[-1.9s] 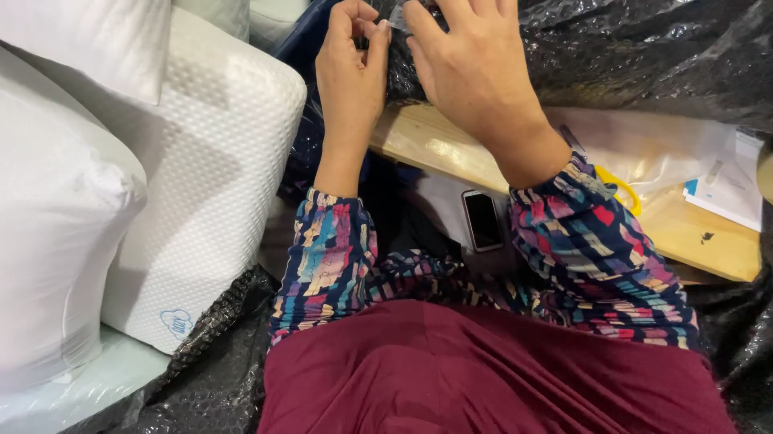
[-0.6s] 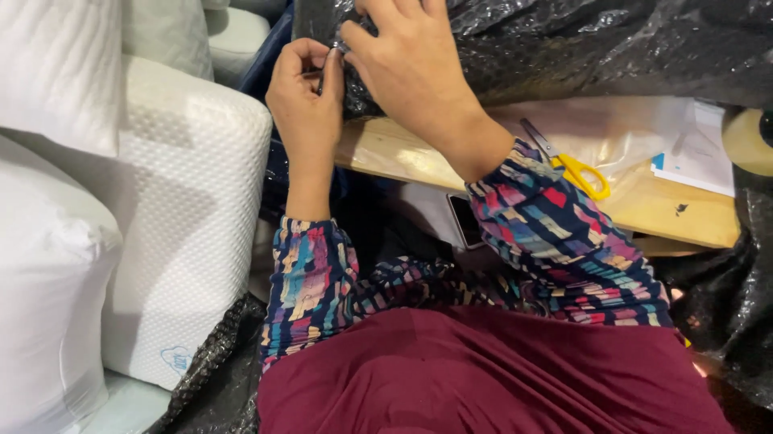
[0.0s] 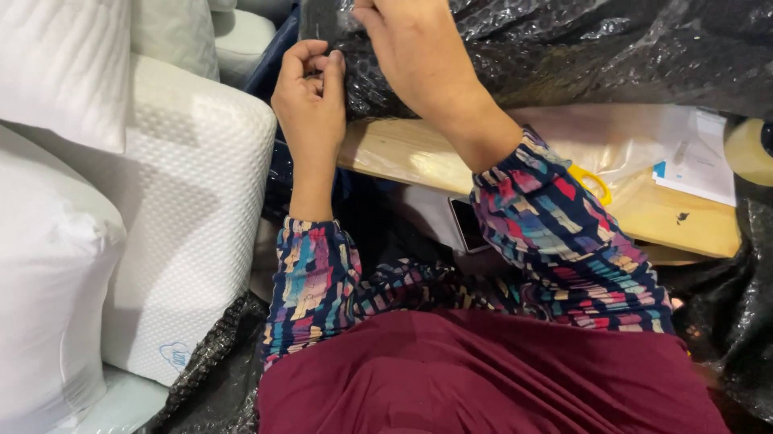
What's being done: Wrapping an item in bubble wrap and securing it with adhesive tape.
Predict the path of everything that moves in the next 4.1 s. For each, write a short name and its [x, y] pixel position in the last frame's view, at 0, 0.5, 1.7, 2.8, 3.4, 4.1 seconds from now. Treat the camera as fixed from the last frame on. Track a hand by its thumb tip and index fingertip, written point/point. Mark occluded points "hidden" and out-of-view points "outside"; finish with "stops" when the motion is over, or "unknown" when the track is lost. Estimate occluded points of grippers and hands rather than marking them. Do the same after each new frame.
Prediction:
black bubble-wrapped package: [531, 51] [528, 53] [529, 49] [506, 44] [560, 42] [551, 38]
small piece of clear tape: [348, 19] hidden [336, 42] hidden [349, 59] outside
left hand: [338, 57]/[326, 47] [333, 54]/[342, 41] [330, 54]/[326, 47] [354, 82]/[336, 35] [342, 77]/[334, 60] [341, 47]/[324, 42]

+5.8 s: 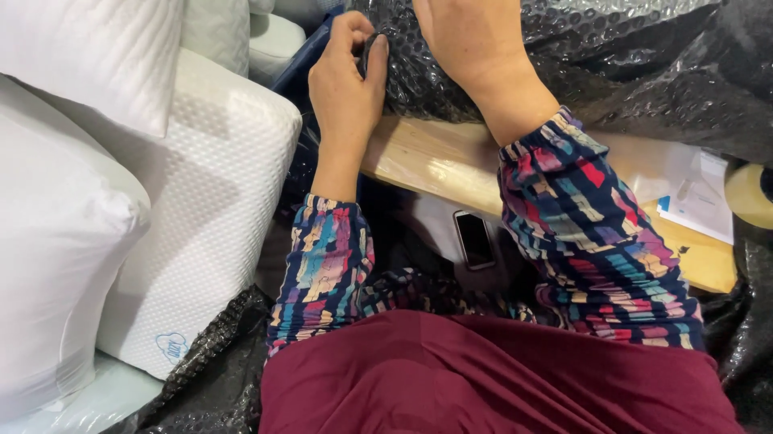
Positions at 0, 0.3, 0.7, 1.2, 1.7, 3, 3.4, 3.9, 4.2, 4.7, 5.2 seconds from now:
roll of clear packing tape: [754, 194] [754, 194] [754, 194] [754, 194] [754, 194] [754, 194] [736, 183] [741, 212] [660, 211] [533, 177] [498, 170]
black bubble-wrapped package: [574, 66] [573, 69] [575, 72] [574, 72] [573, 67] [519, 65] [503, 62] [483, 78] stops
small piece of clear tape: hidden hidden hidden [393, 26] [400, 25] [378, 14] stops
left hand: [380, 41]/[369, 32] [384, 46]/[382, 33] [394, 51]/[392, 42] [403, 57]/[388, 40] [403, 54]/[388, 37] [381, 51]/[380, 35] [363, 44]/[374, 29] [599, 165]/[615, 148] [619, 180]/[624, 182] [548, 203]/[557, 164] [507, 187]/[508, 158]

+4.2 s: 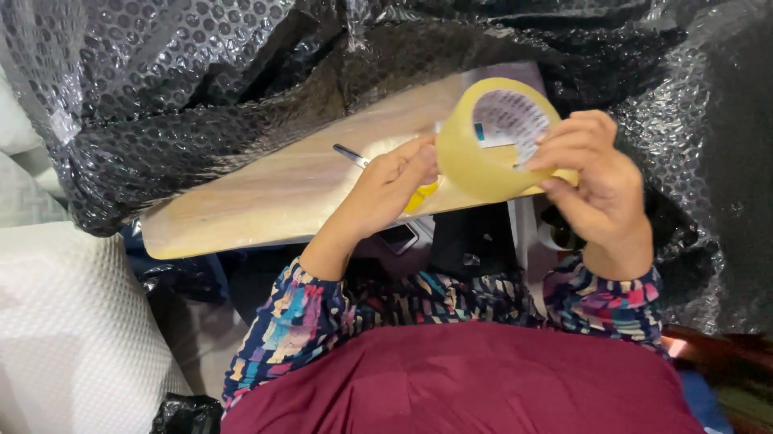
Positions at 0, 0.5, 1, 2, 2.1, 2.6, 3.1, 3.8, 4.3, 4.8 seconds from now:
roll of clear packing tape: [499, 140] [379, 159] [347, 163] [351, 179] [353, 181] [347, 181] stops
left hand: [427, 155]/[442, 144] [376, 206]/[368, 162] [335, 204]/[326, 172] [326, 210]/[327, 186] [334, 217]/[333, 191] [333, 221]/[328, 200] [334, 223]/[328, 199] [329, 217]/[329, 205] [338, 222]/[327, 198] [343, 222]/[331, 197]
right hand: [537, 186]/[533, 169] [409, 194]/[413, 152] [368, 202]/[372, 140] [366, 210]/[355, 161] [367, 214]/[355, 160] [357, 207]/[339, 151] [353, 207]/[335, 151] [348, 208]/[345, 171] [325, 208]/[323, 210] [324, 194]/[333, 192]

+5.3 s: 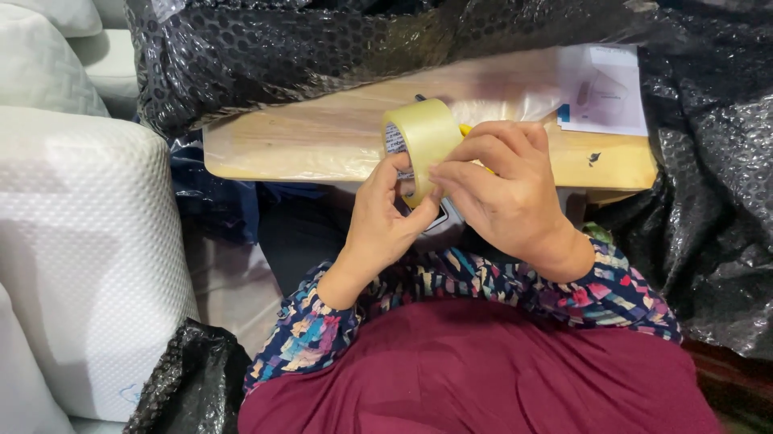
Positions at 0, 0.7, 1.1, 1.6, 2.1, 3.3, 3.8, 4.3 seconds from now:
left hand: [438, 191]/[425, 165] [433, 190]/[424, 164] [434, 188]/[419, 164] [434, 194]/[422, 168] [426, 174]/[422, 138] [428, 167]/[421, 149] stops
right hand: [433, 167]/[433, 171] [428, 149]/[444, 151] [426, 164]/[420, 155] [429, 151]/[438, 156] [431, 154]/[432, 160] [440, 171]/[436, 163] [433, 160]/[445, 157] [455, 158]/[453, 146]

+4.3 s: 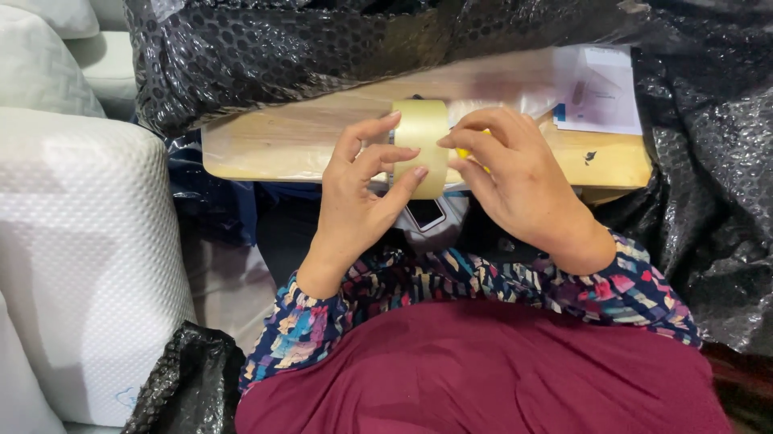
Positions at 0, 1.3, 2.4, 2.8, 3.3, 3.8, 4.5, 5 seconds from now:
left hand: [424, 169]/[417, 151] [422, 173]/[414, 161] [416, 175]/[410, 160] [416, 163]/[420, 141] [412, 156]/[421, 141] [417, 153]/[419, 144] [415, 149]/[418, 148] [418, 144]/[422, 127]
right hand: [450, 157]/[448, 144] [447, 167]/[443, 154] [450, 158]/[446, 151] [445, 160]/[448, 146] [442, 157]/[448, 143] [450, 150]/[455, 128] [437, 174]/[465, 121] [449, 156]/[462, 97]

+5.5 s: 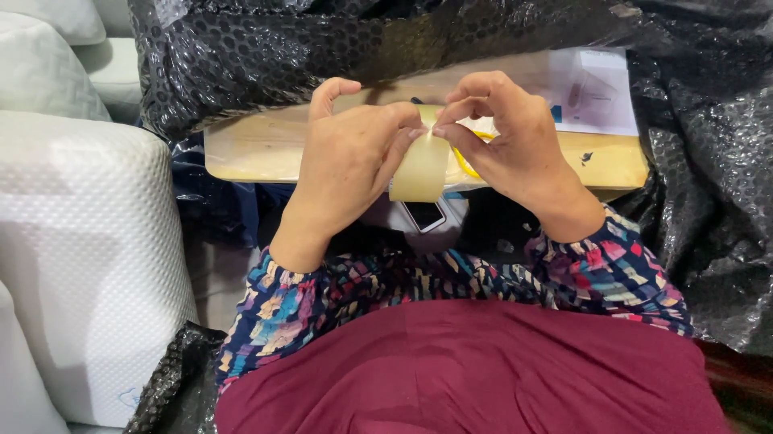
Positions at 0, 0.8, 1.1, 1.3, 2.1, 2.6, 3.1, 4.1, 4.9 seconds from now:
yellow-handled scissors: [460, 143] [460, 143] [460, 143] [460, 143] [460, 143] [466, 139] [470, 139] [505, 125] [493, 119]
left hand: [413, 127]/[418, 116] [411, 122]/[427, 110] [412, 117]/[420, 115] [412, 108]/[421, 109] [431, 131]/[427, 116] [423, 120]/[424, 106] [423, 122]/[430, 105] [425, 111]/[424, 94] [424, 113]/[425, 92]
right hand: [442, 131]/[459, 97] [438, 127]/[461, 86] [436, 126]/[451, 85] [440, 127]/[451, 82] [446, 133]/[436, 62] [481, 156]/[492, 142] [491, 153]/[494, 131] [543, 157]/[523, 99] [531, 148]/[513, 96]

